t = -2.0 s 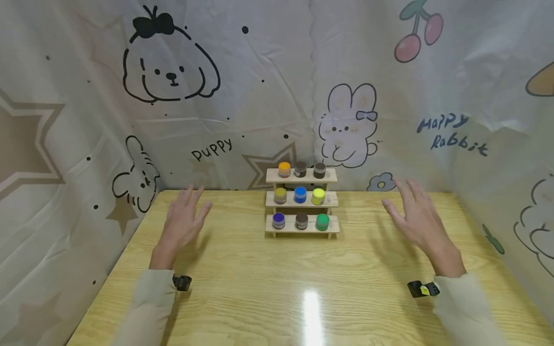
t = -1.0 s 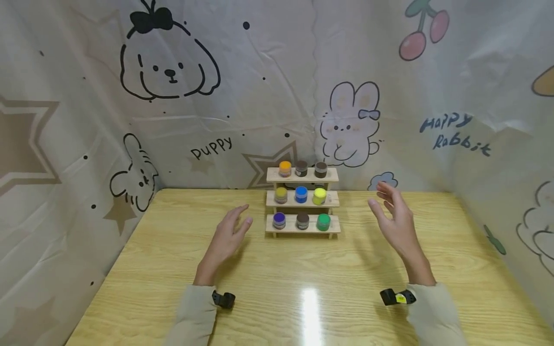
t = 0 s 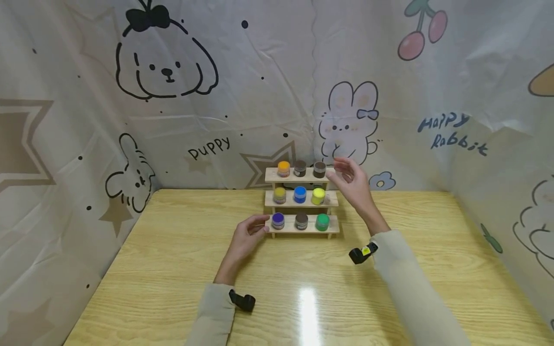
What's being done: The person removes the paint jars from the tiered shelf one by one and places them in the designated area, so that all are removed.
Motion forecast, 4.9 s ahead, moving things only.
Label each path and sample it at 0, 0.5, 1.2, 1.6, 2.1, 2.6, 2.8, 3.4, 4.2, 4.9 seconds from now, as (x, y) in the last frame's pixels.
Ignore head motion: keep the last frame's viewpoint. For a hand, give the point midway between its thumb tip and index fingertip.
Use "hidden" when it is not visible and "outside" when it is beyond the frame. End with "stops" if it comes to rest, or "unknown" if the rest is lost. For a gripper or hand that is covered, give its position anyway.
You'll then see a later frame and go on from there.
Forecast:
dark brown paint jar: (319, 169) (320, 169) (319, 170) (332, 170) (354, 178) (363, 189) (362, 195) (359, 204) stops
right hand: (329, 166) (321, 167) (320, 168) (332, 169) (353, 178) (361, 188) (361, 193) (358, 202) (359, 201) (358, 184)

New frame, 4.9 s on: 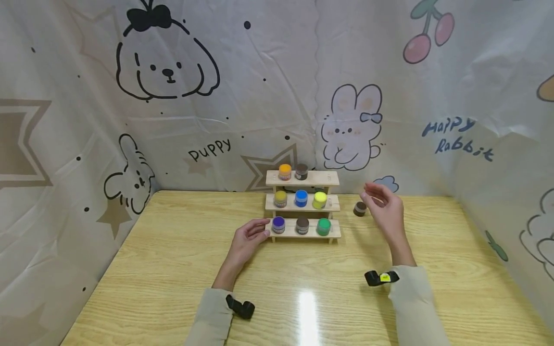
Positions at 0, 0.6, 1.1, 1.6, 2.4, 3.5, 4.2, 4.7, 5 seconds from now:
gray-brown paint jar: (301, 171) (301, 171) (301, 171) (302, 172) (314, 173) (375, 189) (384, 202) (382, 209) (382, 210)
right hand: (361, 188) (322, 175) (305, 168) (302, 169) (314, 171) (374, 188) (382, 200) (381, 206) (381, 207)

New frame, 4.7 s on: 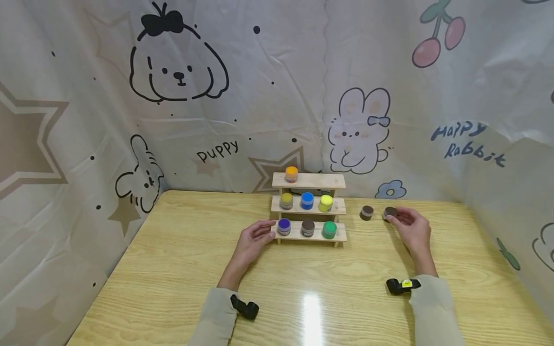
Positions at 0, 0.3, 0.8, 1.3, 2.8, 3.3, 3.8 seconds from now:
right hand: (388, 210) (388, 211) (387, 212) (392, 197) (296, 167) (289, 169) (292, 170)

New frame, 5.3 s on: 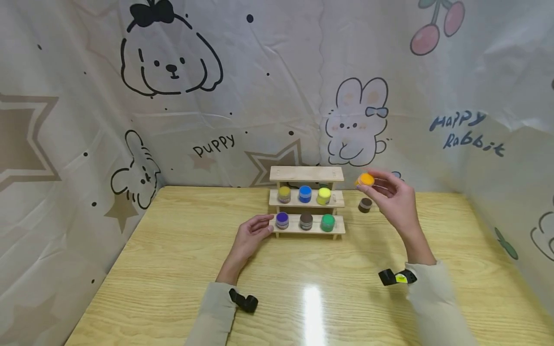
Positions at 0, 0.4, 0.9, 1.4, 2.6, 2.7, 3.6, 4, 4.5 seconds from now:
orange paint jar: (365, 181) (386, 183) (406, 193) (413, 203) (409, 209) stops
right hand: (362, 180) (383, 182) (402, 190) (407, 199) (414, 195) (414, 192) (377, 183) (352, 190) (329, 196)

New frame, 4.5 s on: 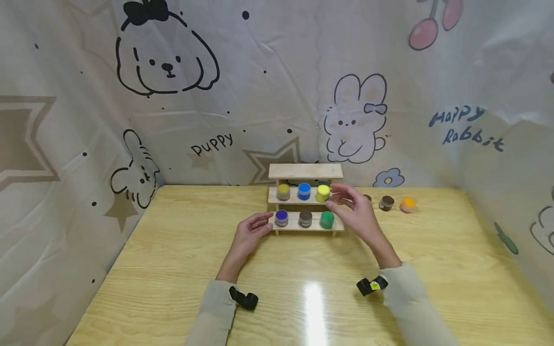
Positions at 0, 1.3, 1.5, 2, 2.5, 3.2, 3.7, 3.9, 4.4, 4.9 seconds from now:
bright yellow paint jar: (323, 193) (331, 194) (339, 194) (354, 200) (363, 211) (366, 219) stops
right hand: (328, 194) (330, 192) (338, 192) (352, 199) (361, 208) (364, 216) (364, 216) (364, 215) (369, 208) (352, 202)

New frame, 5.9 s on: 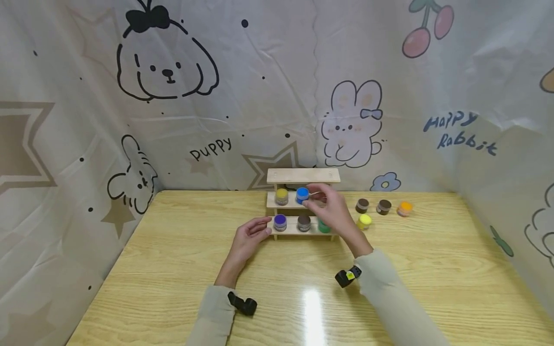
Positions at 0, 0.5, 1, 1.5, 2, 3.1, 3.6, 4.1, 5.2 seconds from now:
blue paint jar: (302, 195) (302, 196) (305, 196) (325, 197) (347, 199) (381, 209) (387, 217) (385, 223) (384, 225)
right hand: (304, 194) (300, 193) (302, 195) (321, 196) (344, 198) (378, 205) (383, 213) (382, 219) (379, 206)

